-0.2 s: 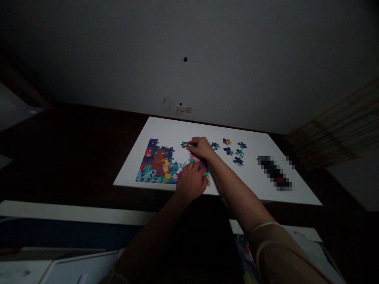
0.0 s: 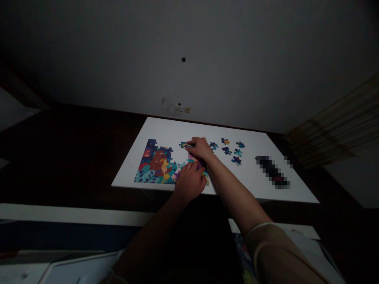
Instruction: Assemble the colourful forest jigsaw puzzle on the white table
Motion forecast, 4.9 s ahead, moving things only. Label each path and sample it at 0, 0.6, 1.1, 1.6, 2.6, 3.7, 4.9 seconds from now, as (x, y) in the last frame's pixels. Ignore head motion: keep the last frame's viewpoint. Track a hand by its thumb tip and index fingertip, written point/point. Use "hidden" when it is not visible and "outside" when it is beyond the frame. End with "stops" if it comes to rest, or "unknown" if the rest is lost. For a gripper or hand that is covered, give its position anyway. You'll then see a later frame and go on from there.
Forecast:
dark blue and purple jigsaw piece: (236, 160) (236, 160) (236, 160) (236, 160) (238, 165) (233, 167) (233, 167)
right hand: (186, 148)/(188, 144) (200, 147)/(196, 140) (229, 168)/(224, 166) (240, 164)/(244, 159) (246, 168)/(244, 164) (241, 168)/(239, 166) (233, 167)/(230, 162)

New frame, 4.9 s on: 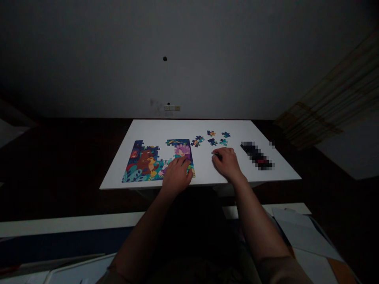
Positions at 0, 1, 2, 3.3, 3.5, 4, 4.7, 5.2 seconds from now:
orange and navy jigsaw piece: (196, 143) (195, 148) (162, 149) stops
right hand: (216, 156)/(213, 153) (195, 149)/(193, 144) (162, 149)/(160, 146) (177, 146)/(168, 145) (182, 145)/(173, 143) (224, 144)/(222, 142) (222, 145)/(218, 136) (215, 146)/(213, 143)

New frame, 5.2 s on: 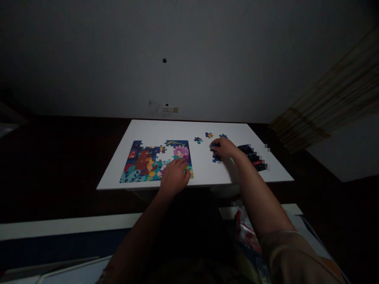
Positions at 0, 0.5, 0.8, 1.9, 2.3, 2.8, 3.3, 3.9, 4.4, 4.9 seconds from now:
navy jigsaw piece with leaf marks: (213, 146) (190, 148) (173, 150) (175, 152) (173, 151) (172, 151) (167, 146) (161, 142) (158, 142) (152, 144)

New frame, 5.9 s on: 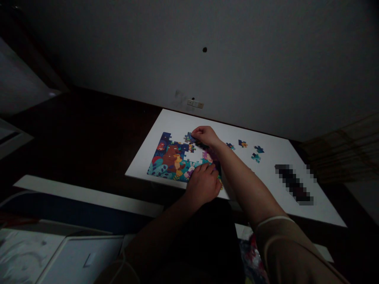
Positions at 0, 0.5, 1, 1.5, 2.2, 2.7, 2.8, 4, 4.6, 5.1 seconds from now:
navy jigsaw piece with leaf marks: (189, 138) (189, 140) (189, 140) (189, 140) (173, 138) stops
right hand: (192, 135)/(193, 135) (191, 139)/(191, 138) (193, 139)/(191, 137) (192, 138)/(191, 136) (177, 136)/(175, 134) (174, 135)/(170, 133) (173, 137)/(169, 135) (178, 133)/(174, 131) (250, 145)/(245, 143) (267, 145)/(262, 139)

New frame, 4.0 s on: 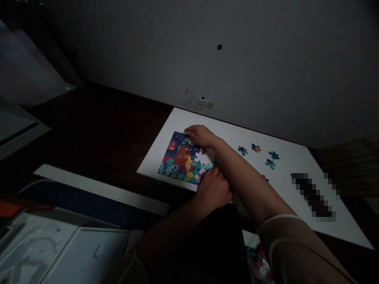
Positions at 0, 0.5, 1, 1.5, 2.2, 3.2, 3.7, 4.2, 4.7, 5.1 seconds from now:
yellow and blue jigsaw piece: (256, 148) (256, 148) (256, 148) (259, 148) (196, 140) (193, 141) (195, 142) (203, 146) stops
left hand: (232, 188)/(231, 182) (235, 185)/(235, 179) (238, 184)/(240, 179) (235, 184)/(237, 179) (234, 187)/(232, 182) (232, 188)/(232, 183) (232, 188)/(231, 182) (235, 186)/(236, 180) stops
right hand: (190, 132)/(187, 131) (267, 150)/(260, 147) (286, 151)/(279, 145) (260, 153)/(258, 144) (198, 138)/(195, 133) (196, 140)/(194, 136) (193, 142)/(192, 140) unknown

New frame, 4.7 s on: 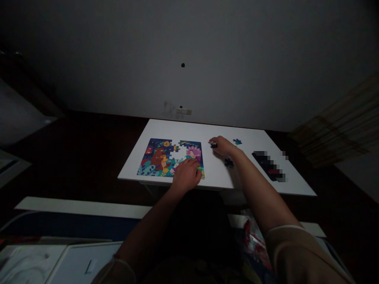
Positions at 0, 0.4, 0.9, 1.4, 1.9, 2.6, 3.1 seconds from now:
blue and teal jigsaw piece: (214, 145) (214, 148) (205, 145) (195, 144) (183, 144) (183, 143) (190, 144)
partly assembled forest jigsaw puzzle: (171, 161) (171, 161) (171, 161) (171, 161) (171, 161) (172, 159) (180, 158)
left hand: (199, 171)/(201, 167) (199, 171)/(201, 166) (199, 171)/(200, 166) (199, 171)/(200, 166) (199, 177)/(205, 172) (163, 166)/(160, 152) (173, 164)/(169, 150)
right hand: (216, 150)/(211, 143) (215, 152)/(214, 149) (205, 148)/(204, 143) unknown

